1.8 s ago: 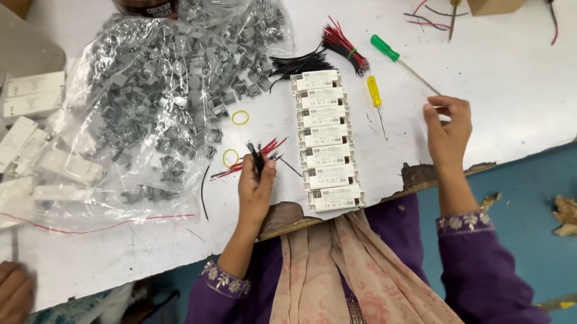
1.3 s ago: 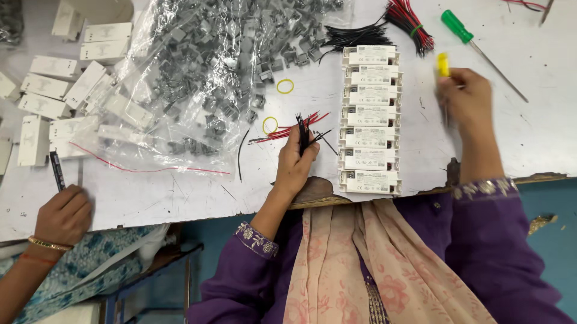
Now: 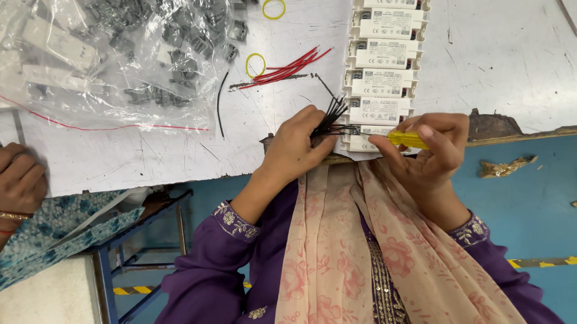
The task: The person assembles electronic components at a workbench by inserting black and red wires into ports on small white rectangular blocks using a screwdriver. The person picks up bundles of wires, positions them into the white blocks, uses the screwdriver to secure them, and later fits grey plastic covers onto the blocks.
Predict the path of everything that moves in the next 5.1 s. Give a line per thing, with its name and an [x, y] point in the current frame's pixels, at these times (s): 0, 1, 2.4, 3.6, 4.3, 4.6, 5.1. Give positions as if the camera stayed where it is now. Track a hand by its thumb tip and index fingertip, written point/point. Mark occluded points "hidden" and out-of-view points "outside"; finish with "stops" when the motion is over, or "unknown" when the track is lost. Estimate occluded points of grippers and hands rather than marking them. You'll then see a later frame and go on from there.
small yellow-handled screwdriver: [397, 138] [389, 140] [405, 100] [405, 95] [410, 70] stops
small bunch of black wires: [330, 121] [340, 125] [325, 96] [325, 95] [327, 66] [328, 66] [333, 65]
left hand: [332, 138]/[328, 124] [342, 140]/[334, 122] [326, 112]/[320, 96] [331, 106]/[322, 98] [333, 80]/[324, 71] [331, 82]/[327, 69] [334, 78]/[327, 66]
right hand: [374, 136]/[424, 126] [377, 132]/[415, 137] [387, 99]/[442, 81] [386, 92]/[433, 88] [390, 69]/[444, 52] stops

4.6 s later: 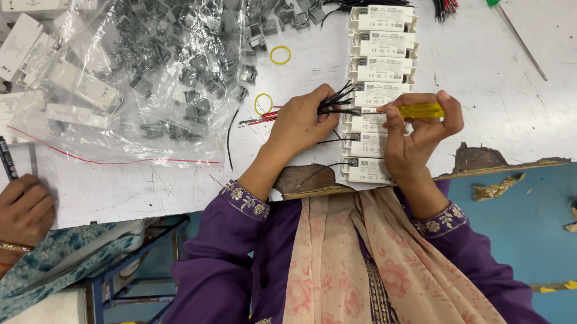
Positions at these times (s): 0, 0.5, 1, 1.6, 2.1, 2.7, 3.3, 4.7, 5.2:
small yellow-handled screwdriver: [408, 111] [405, 113] [392, 113] [394, 111] [442, 102] [439, 93] [433, 90] [422, 94] [421, 94]
small bunch of black wires: [333, 103] [337, 101] [341, 106] [346, 107] [327, 83] [341, 75] [345, 82] [354, 87] [356, 87]
left hand: [335, 116]/[331, 105] [338, 113]/[331, 102] [342, 117]/[333, 107] [346, 116]/[336, 108] [329, 94]/[329, 95] [355, 83]/[339, 82] [352, 94]/[346, 88] [356, 99]/[346, 89] [356, 100]/[345, 89]
right hand: [389, 107]/[435, 98] [389, 109]/[433, 99] [379, 107]/[405, 103] [380, 105]/[409, 101] [423, 93]/[483, 81] [415, 88]/[475, 70] [412, 85]/[469, 67] [402, 93]/[443, 80] [401, 92]/[442, 82]

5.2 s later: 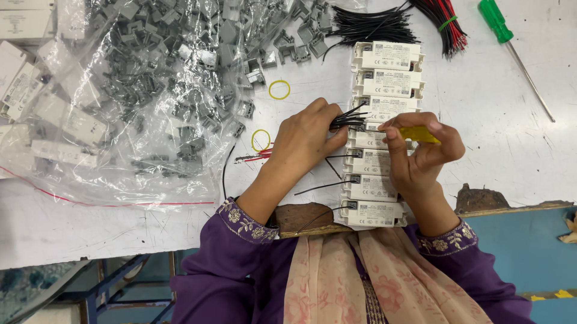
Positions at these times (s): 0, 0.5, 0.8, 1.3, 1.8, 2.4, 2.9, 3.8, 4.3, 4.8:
small yellow-handled screwdriver: [408, 132] [400, 139] [399, 134] [397, 133] [419, 129] [438, 116] [425, 113] hidden hidden [406, 110]
small bunch of black wires: [346, 119] [347, 120] [348, 119] [348, 119] [347, 119] [331, 99] [339, 98] [337, 111] [320, 114] [337, 110]
left hand: [346, 131]/[336, 120] [348, 130]/[337, 123] [349, 131]/[338, 120] [350, 130]/[339, 120] [350, 132]/[340, 125] [336, 108]/[328, 104] [345, 110]/[337, 105] [343, 123]/[328, 116] [334, 124]/[320, 114] [345, 116]/[333, 116]
right hand: [389, 128]/[427, 125] [384, 129]/[413, 136] [382, 126]/[411, 131] [380, 125]/[410, 128] [402, 121]/[444, 118] [421, 106]/[479, 97] [404, 104]/[457, 90] [371, 130]/[373, 129] [356, 134]/[358, 119] [393, 110]/[403, 91]

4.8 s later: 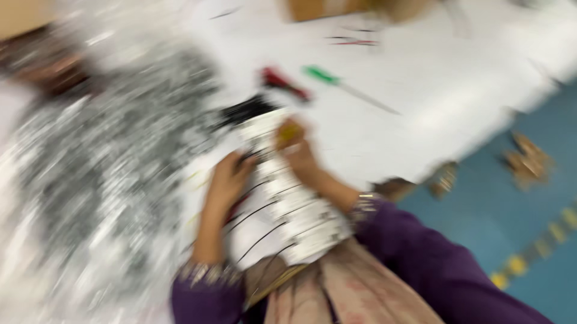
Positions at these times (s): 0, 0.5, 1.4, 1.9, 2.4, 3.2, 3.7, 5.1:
small yellow-handled screwdriver: [288, 135] [292, 97] [280, 107] [279, 109] [289, 106] [291, 107] [292, 103] [276, 109]
small bunch of black wires: [243, 159] [243, 134] [244, 133] [247, 132] [240, 134] [238, 129] [232, 131] [247, 125]
left hand: [250, 160]/[245, 165] [250, 139]/[245, 139] [249, 138]/[243, 136] [251, 138]/[244, 136] [249, 132]/[246, 138] [243, 129]/[239, 123] [245, 125]/[239, 126] [250, 129]/[245, 126]
right hand: [279, 139]/[279, 125] [281, 97]/[305, 75] [271, 109]/[285, 92] [270, 112]/[279, 97] [277, 109]/[296, 93] [282, 109]/[299, 89] [282, 105]/[301, 86] [266, 112]/[276, 98]

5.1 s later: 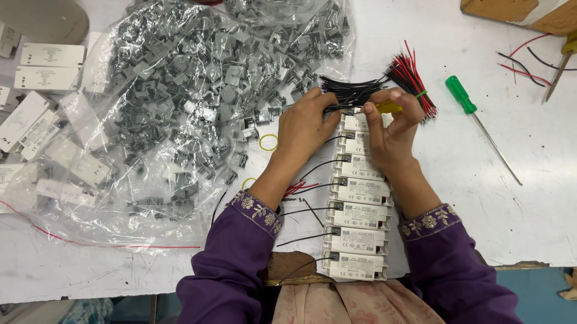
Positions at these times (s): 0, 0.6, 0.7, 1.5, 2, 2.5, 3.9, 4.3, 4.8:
small yellow-handled screwdriver: [384, 107] [383, 106] [383, 105] [485, 214] [463, 217] [464, 218] [442, 187] [444, 183] [448, 183]
small bunch of black wires: [337, 107] [338, 107] [339, 107] [289, 85] [363, 85] [349, 84] hidden hidden hidden
small bunch of red wires: [298, 188] [298, 188] [298, 188] [298, 188] [298, 188] [298, 188] [298, 188] [272, 181] [278, 167]
left hand: [339, 113]/[334, 107] [341, 112]/[335, 107] [341, 112]/[335, 107] [301, 89]/[293, 89] [363, 94]/[352, 84] [346, 89]/[340, 81] [279, 216]/[285, 180] [260, 216]/[256, 202] [272, 187]/[264, 178]
right hand: [369, 104]/[394, 96] [369, 103]/[393, 96] [369, 103]/[394, 95] [477, 197]/[523, 195] [454, 203]/[503, 196] [453, 204]/[499, 196] [431, 172]/[475, 163] [438, 171]/[481, 160] [444, 171]/[488, 160]

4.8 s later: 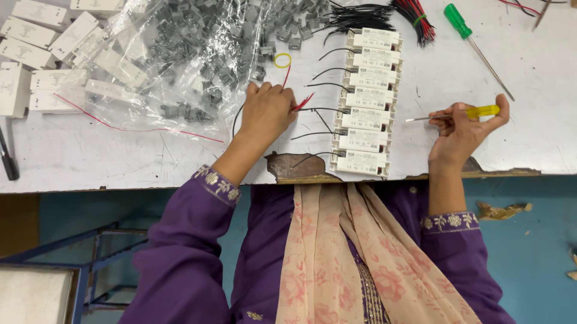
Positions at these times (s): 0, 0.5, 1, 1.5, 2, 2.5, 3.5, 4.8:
small yellow-handled screwdriver: [462, 113] [461, 112] [464, 115] [463, 114] [445, 92] [445, 76] [445, 76] [425, 82]
small bunch of red wires: [299, 105] [300, 106] [300, 114] [276, 101] [293, 79] [345, 114] [349, 132] [336, 102]
left hand: [295, 112]/[289, 103] [300, 117]/[294, 99] [287, 115]/[282, 115] [277, 106]/[271, 106] [296, 81]/[299, 71] [364, 119]/[361, 115] [337, 149]/[346, 149] [343, 115]/[337, 107]
right hand: [458, 104]/[502, 95] [457, 102]/[498, 96] [459, 106]/[499, 98] [459, 104]/[497, 94] [436, 107]/[439, 94] [387, 110]/[351, 97] [364, 143]/[358, 129] [420, 96]/[435, 80]

